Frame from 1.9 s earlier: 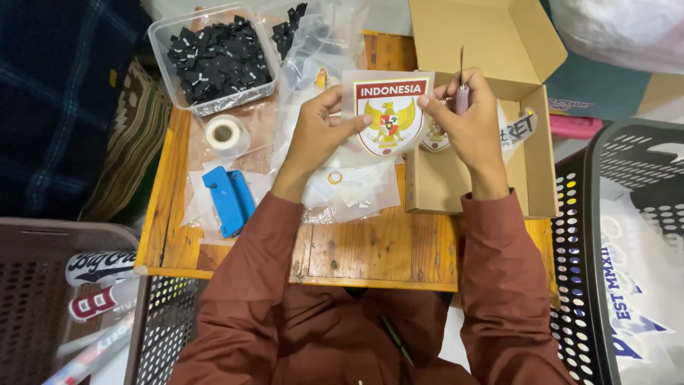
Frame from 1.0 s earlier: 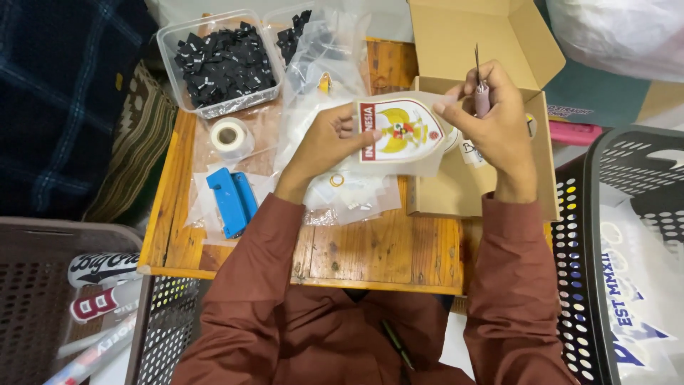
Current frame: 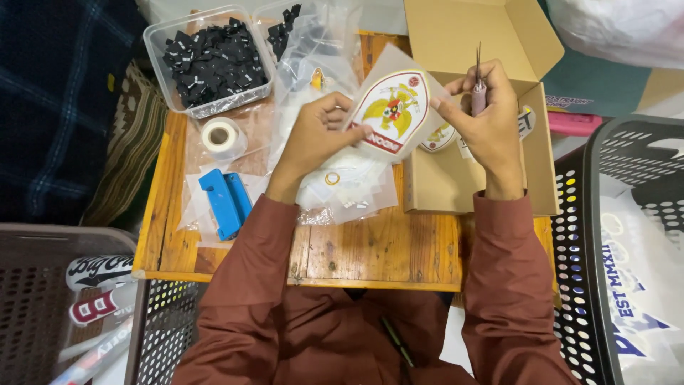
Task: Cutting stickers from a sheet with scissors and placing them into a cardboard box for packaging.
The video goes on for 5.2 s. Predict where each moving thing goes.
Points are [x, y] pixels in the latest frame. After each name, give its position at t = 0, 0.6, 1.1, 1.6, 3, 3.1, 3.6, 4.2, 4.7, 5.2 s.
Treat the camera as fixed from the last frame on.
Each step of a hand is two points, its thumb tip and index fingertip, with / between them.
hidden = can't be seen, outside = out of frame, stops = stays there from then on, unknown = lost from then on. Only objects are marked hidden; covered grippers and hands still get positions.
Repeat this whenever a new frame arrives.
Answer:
large Indonesia crest sticker on translucent sheet: [392, 109] [377, 112] [367, 87] [372, 100] [337, 79] [335, 80] [326, 77] [312, 72] [321, 74] [340, 63]
pink-handled thread snips: [479, 90] [456, 97] [451, 104] [475, 92] [389, 144] [388, 145] [390, 141] [569, 125] [569, 103] [501, 93]
left hand: [371, 133]/[363, 119] [375, 128]/[375, 114] [361, 107]/[371, 98] [380, 127]/[378, 115] [359, 110]/[337, 82] [360, 111]/[338, 83] [356, 108]/[337, 85] [342, 95]/[339, 92] [350, 99]/[348, 99] [368, 91]/[370, 90]
right hand: [432, 100]/[466, 89] [415, 109]/[445, 97] [415, 117]/[446, 105] [437, 90]/[466, 92] [399, 123]/[374, 132] [399, 123]/[374, 132] [402, 120]/[379, 130] [547, 126]/[568, 125] [551, 109]/[569, 105] [509, 67]/[495, 77]

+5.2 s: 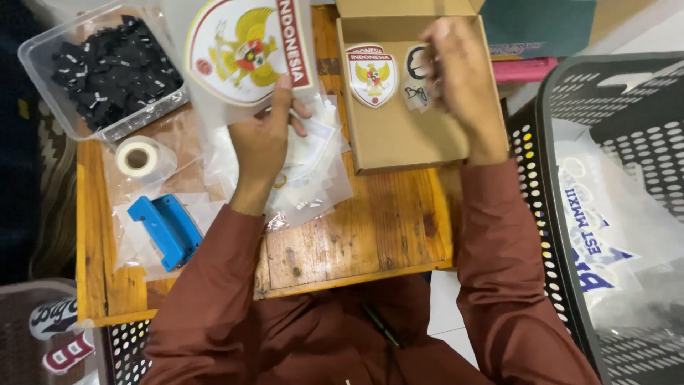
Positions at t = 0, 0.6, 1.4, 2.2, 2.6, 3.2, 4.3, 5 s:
large Indonesia crest sticker on translucent sheet: [248, 53] [260, 60] [281, 69] [280, 75] [279, 75] [282, 76] [289, 78] [296, 80]
pink-handled thread snips: [436, 59] [332, 138] [337, 140] [341, 140] [340, 138] [341, 136] [345, 132] [349, 132]
left hand: [287, 81]/[291, 78] [301, 93]/[279, 72] [313, 100]/[286, 71] [323, 109]/[284, 76] [322, 109]/[281, 76] [324, 109]/[283, 74] [332, 113]/[288, 77] [337, 116]/[291, 79]
right hand: [438, 29]/[428, 41] [336, 111]/[315, 115] [342, 114]/[323, 116] [344, 112]/[326, 116] [344, 113]/[329, 116] [344, 112]/[331, 117] [349, 109]/[337, 115] [354, 107]/[340, 112]

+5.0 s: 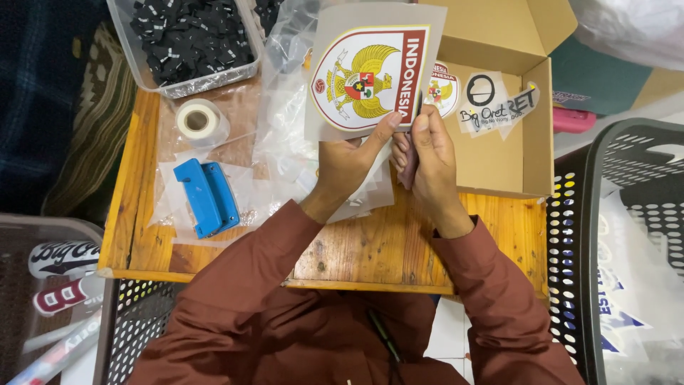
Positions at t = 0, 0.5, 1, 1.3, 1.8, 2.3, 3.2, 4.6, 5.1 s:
large Indonesia crest sticker on translucent sheet: [371, 79] [372, 80] [365, 82] [365, 82] [373, 83] [376, 89] [381, 94] stops
pink-handled thread snips: [411, 141] [414, 140] [414, 140] [416, 140] [426, 125] [430, 125] [434, 113] stops
left hand: [402, 123]/[367, 77] [395, 122]/[364, 77] [379, 108]/[377, 100] [380, 108]/[382, 107] [387, 114]/[388, 125] [392, 122]/[388, 136] [397, 124]/[390, 140] [398, 127]/[390, 149] [398, 134]/[391, 150]
right hand: [425, 118]/[407, 119] [426, 118]/[407, 117] [429, 118]/[407, 113] [428, 126]/[411, 113] [437, 118]/[415, 104] [443, 121]/[419, 107] [448, 118]/[420, 110] stops

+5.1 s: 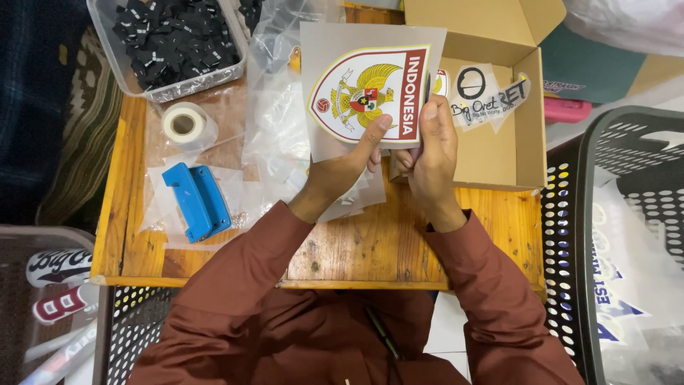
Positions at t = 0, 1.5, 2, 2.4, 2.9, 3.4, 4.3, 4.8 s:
large Indonesia crest sticker on translucent sheet: [369, 95] [377, 102] [380, 106] [382, 108] [383, 110] [387, 113] [392, 118] [393, 119]
pink-handled thread snips: [425, 105] [433, 96] [436, 93] [440, 90] [440, 90] [444, 87] [454, 81] [455, 82]
left hand: [386, 131]/[380, 147] [392, 136]/[387, 154] [397, 138]/[390, 161] [397, 137]/[390, 162] [399, 139]/[391, 158] [402, 141]/[394, 154] [405, 142]/[397, 153] [409, 140]/[398, 151]
right hand: [435, 108]/[410, 107] [443, 104]/[417, 104] [445, 103]/[419, 103] [447, 98]/[420, 96] [448, 97]/[421, 92] [451, 98]/[428, 94] [459, 102]/[436, 104] [461, 100]/[437, 105]

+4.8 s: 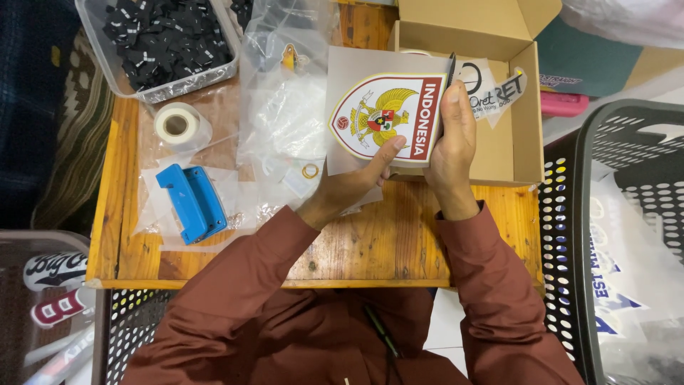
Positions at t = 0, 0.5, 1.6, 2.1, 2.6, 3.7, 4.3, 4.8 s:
large Indonesia crest sticker on translucent sheet: [388, 115] [390, 117] [241, 45] [334, 59] [353, 74] [359, 62] [356, 74] [366, 71]
pink-handled thread snips: [450, 77] [452, 75] [362, 119] [339, 117] [224, 172] [248, 130] [219, 114] [211, 127]
left hand: [405, 137]/[394, 148] [405, 141]/[395, 146] [268, 44]/[264, 48] [341, 84]/[340, 78] [324, 94]/[322, 90] [349, 97]/[346, 99] [360, 95]/[354, 99] [366, 96]/[345, 98]
right hand: [456, 95]/[433, 101] [457, 94]/[435, 103] [368, 128]/[367, 132] [340, 126]/[335, 118] [234, 178]/[235, 161] [253, 141]/[252, 126] [242, 120]/[238, 120] [196, 154]/[207, 156]

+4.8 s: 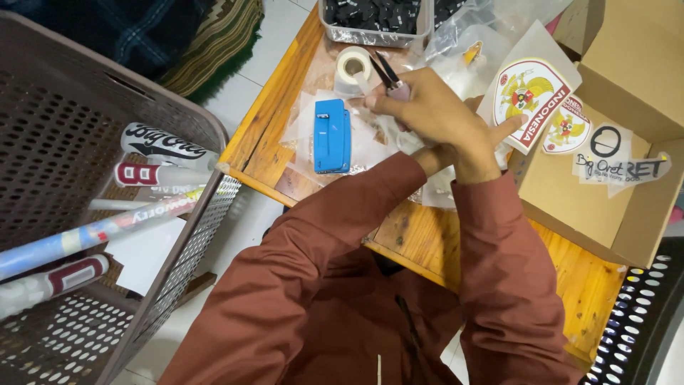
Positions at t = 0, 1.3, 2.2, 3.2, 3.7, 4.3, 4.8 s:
large Indonesia crest sticker on translucent sheet: [530, 94] [554, 104] [557, 88] [522, 39] [528, 61] stops
pink-handled thread snips: [393, 83] [683, 126] [603, 135] [540, 146] stops
left hand: [525, 117]/[486, 110] [545, 126]/[537, 123] [560, 119]/[539, 118] [543, 84]/[520, 53] [543, 105]/[528, 69] [540, 116]/[526, 79] [542, 114]/[530, 81]
right hand: [367, 101]/[374, 107] [658, 103]/[631, 112] [589, 117]/[576, 125] [564, 131]/[528, 122] [566, 135]/[531, 127] stops

